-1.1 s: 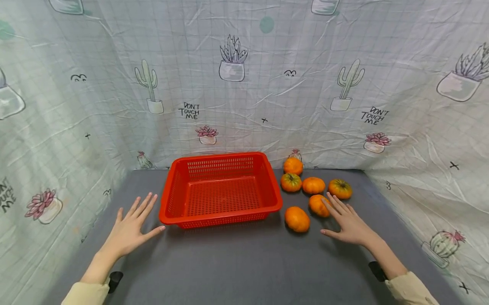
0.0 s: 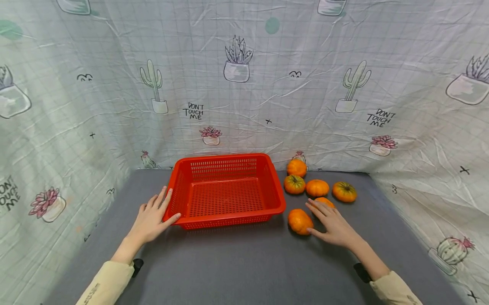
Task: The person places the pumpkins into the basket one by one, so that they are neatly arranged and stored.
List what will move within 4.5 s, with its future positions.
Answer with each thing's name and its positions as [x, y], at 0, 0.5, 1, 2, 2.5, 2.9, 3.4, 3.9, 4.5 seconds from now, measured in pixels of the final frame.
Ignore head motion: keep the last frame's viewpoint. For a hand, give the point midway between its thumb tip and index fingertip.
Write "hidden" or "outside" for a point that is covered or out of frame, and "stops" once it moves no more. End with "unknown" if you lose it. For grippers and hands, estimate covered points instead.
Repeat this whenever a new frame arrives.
small orange pumpkin: [300, 222] [300, 222] [300, 222] [300, 222] [305, 221] [308, 221] [308, 216] [305, 209] [304, 190]
right hand: [305, 218] [297, 220] [296, 223] [298, 225] [303, 222] [304, 223] [305, 217] [301, 209] [301, 190]

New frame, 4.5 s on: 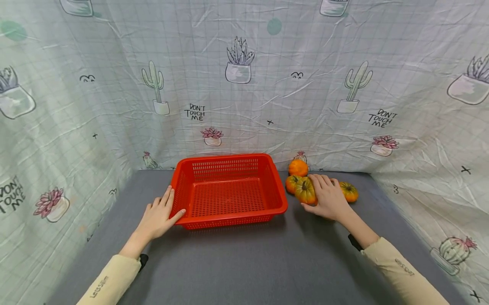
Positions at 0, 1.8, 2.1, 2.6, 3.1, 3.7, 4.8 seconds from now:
small orange pumpkin: [306, 191] [274, 177] [269, 177] [261, 173] [258, 169] stops
right hand: [302, 191] [271, 176] [265, 176] [259, 172] [254, 168] stops

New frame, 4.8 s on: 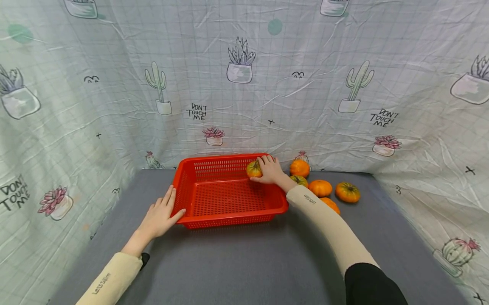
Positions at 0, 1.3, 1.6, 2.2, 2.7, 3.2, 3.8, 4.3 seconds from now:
small orange pumpkin: [255, 170] [256, 179] stops
right hand: [252, 168] [260, 177] [260, 177] [271, 180] [297, 190] [328, 195] [356, 192] [361, 190]

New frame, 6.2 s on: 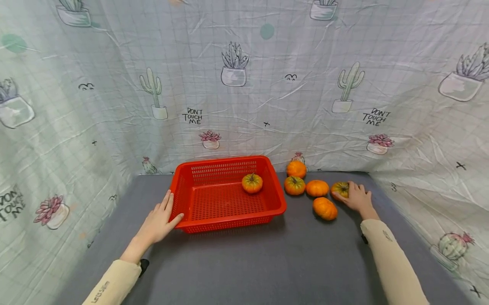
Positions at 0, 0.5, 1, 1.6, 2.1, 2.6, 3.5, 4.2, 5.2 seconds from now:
small orange pumpkin: [342, 191] [341, 191] [343, 190] [337, 188] [329, 188] [316, 191] [297, 192] [279, 191] [259, 187]
right hand: [340, 188] [339, 190] [341, 190] [334, 189] [327, 189] [313, 192] [293, 193] [275, 191] [255, 187]

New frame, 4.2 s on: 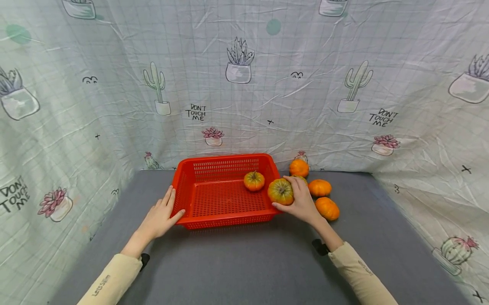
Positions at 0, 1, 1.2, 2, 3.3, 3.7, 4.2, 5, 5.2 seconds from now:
small orange pumpkin: [281, 191] [262, 187] [261, 186] [258, 189] [259, 198] stops
right hand: [277, 191] [258, 186] [256, 186] [254, 189] [257, 193] [258, 193] [261, 191] [271, 198] [276, 201]

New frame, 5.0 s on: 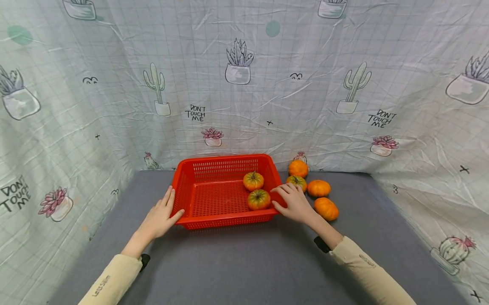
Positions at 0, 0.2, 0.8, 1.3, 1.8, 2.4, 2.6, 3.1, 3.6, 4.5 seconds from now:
right hand: [270, 198] [275, 202] [288, 208] [306, 215] [316, 216] [317, 209] [318, 208] [320, 206] [324, 209] [324, 209]

